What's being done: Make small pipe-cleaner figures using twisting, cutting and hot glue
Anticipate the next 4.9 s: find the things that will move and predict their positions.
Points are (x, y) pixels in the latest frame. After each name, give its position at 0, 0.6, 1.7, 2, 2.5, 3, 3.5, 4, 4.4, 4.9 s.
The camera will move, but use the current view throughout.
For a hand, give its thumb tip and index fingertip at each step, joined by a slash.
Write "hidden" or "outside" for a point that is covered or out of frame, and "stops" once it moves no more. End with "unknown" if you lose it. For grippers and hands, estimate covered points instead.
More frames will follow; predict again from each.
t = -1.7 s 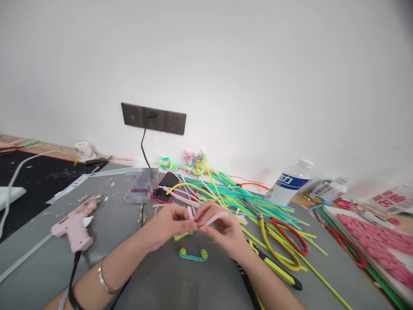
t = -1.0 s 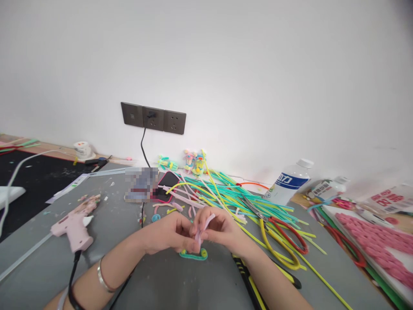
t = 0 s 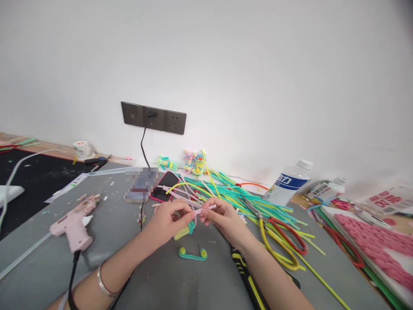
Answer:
folded pink pipe cleaner: (199, 212) (195, 213) (195, 221) (195, 222) (197, 225) (199, 238) (200, 216) (198, 218) stops
left hand: (195, 214)/(192, 223) (198, 210)/(197, 215) (200, 225)/(194, 229) (198, 227)/(195, 231) (201, 232)/(196, 240) (204, 246)/(199, 205) (199, 217)/(199, 210) (200, 218)/(199, 218) (202, 217)/(192, 214) (202, 218)/(193, 220)
right hand: (201, 210)/(202, 212) (197, 220)/(199, 222) (194, 233)/(201, 229) (198, 228)/(199, 229) (197, 232)/(202, 230) (198, 237)/(202, 233) (205, 213)/(206, 214) (200, 220)/(202, 220) stops

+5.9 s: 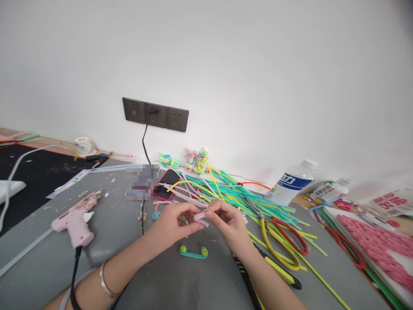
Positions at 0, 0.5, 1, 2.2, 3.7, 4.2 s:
left hand: (205, 225)/(202, 222) (196, 220)/(196, 224) (205, 225)/(200, 227) (202, 221)/(199, 224) (198, 225)/(193, 233) (200, 222)/(202, 227)

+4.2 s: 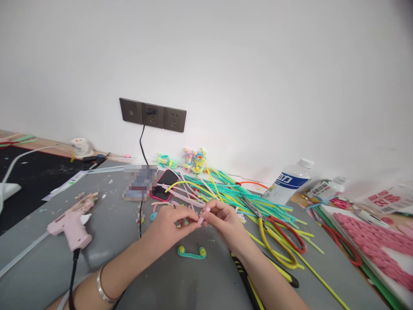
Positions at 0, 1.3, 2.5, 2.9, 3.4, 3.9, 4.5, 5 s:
folded pink pipe cleaner: (203, 216) (204, 215) (198, 217) (200, 220) (194, 216) (197, 220) (201, 239) (205, 246)
left hand: (198, 223)/(200, 227) (194, 214)/(209, 213) (200, 219)/(193, 226) (202, 215)/(192, 224) (199, 207)/(189, 215) (200, 214)/(192, 221) (204, 237)/(196, 241) (205, 246)/(198, 250)
right hand: (202, 213)/(205, 215) (197, 215)/(202, 213) (205, 212)/(205, 220) (205, 214)/(204, 221) (196, 223)/(195, 219) (200, 221)/(201, 224) (206, 246)/(208, 242) (207, 253)/(207, 248)

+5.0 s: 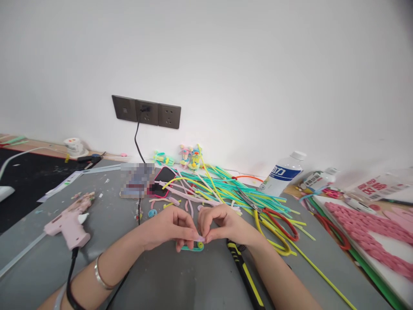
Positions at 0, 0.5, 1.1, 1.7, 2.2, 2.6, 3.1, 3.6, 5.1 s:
folded pink pipe cleaner: (201, 239) (198, 208) (200, 220) (200, 223) (194, 211) (194, 207) (194, 206) (195, 207) (188, 200)
left hand: (201, 239)/(195, 242) (196, 207)/(189, 213) (203, 219)/(199, 226) (200, 224)/(200, 217) (194, 209)/(189, 211) (193, 207)/(190, 208) (186, 203)/(187, 206) (187, 204)/(187, 206) (180, 198)/(184, 198)
right hand: (203, 245)/(204, 240) (199, 210)/(199, 206) (199, 211)/(196, 215) (196, 216)/(200, 212) (194, 215)/(194, 213) (196, 207)/(198, 208) (198, 211)/(197, 203) (197, 208)/(197, 214) (219, 186)/(207, 197)

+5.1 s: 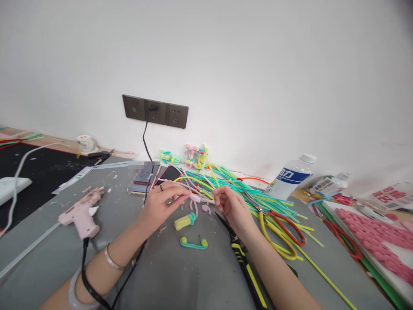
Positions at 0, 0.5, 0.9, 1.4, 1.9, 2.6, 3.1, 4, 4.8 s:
folded pink pipe cleaner: (194, 198) (191, 196) (187, 194) (178, 198) (189, 199) (193, 197) (197, 210) (195, 207) (201, 210)
short pink pipe cleaner piece: hidden (181, 202) (181, 202) (181, 204) (192, 202) (203, 198) (200, 203) (197, 209) (204, 202)
left hand: (187, 195)/(190, 196) (185, 192)/(188, 193) (181, 189)/(184, 191) (178, 198)/(180, 202) (185, 195)/(188, 197) (185, 192)/(189, 193) (192, 203)/(196, 206) (195, 206)/(197, 205) (196, 208)/(193, 206)
right hand: (225, 186)/(213, 196) (206, 200)/(207, 206) (204, 202)/(202, 204) (203, 204)/(200, 206) (201, 202)/(198, 201) (204, 202)/(201, 197) (201, 205)/(199, 202) (195, 212)/(195, 212) (202, 202)/(203, 208)

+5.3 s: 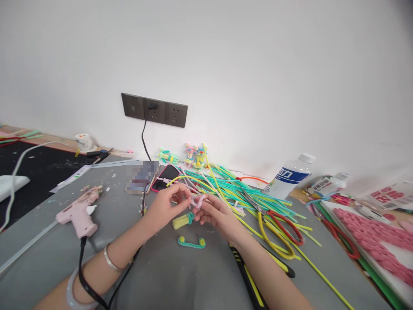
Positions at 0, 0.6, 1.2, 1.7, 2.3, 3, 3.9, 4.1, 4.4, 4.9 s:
folded pink pipe cleaner: (197, 206) (197, 206) (197, 210) (201, 215) (198, 217) (202, 218) (203, 215) (202, 215) (200, 212) (200, 216)
short pink pipe cleaner piece: (201, 201) (198, 199) (195, 203) (199, 206) (200, 208) (198, 210) (198, 208) (198, 208) (196, 205) (197, 210)
left hand: (190, 200)/(189, 200) (195, 207)/(195, 205) (194, 204)/(191, 207) (197, 210)/(193, 211) (203, 208)/(196, 208) (203, 214)/(192, 219) (198, 210)/(191, 216) (198, 210)/(192, 214) (195, 208)/(190, 213) (194, 210)/(192, 212)
right hand: (200, 202)/(197, 204) (201, 200)/(201, 211) (196, 205)/(198, 209) (196, 207)/(198, 210) (198, 206)/(200, 210) (207, 211)/(204, 217) (201, 207)/(200, 214) (202, 207)/(201, 212) (203, 205)/(198, 208) (198, 208)/(199, 213)

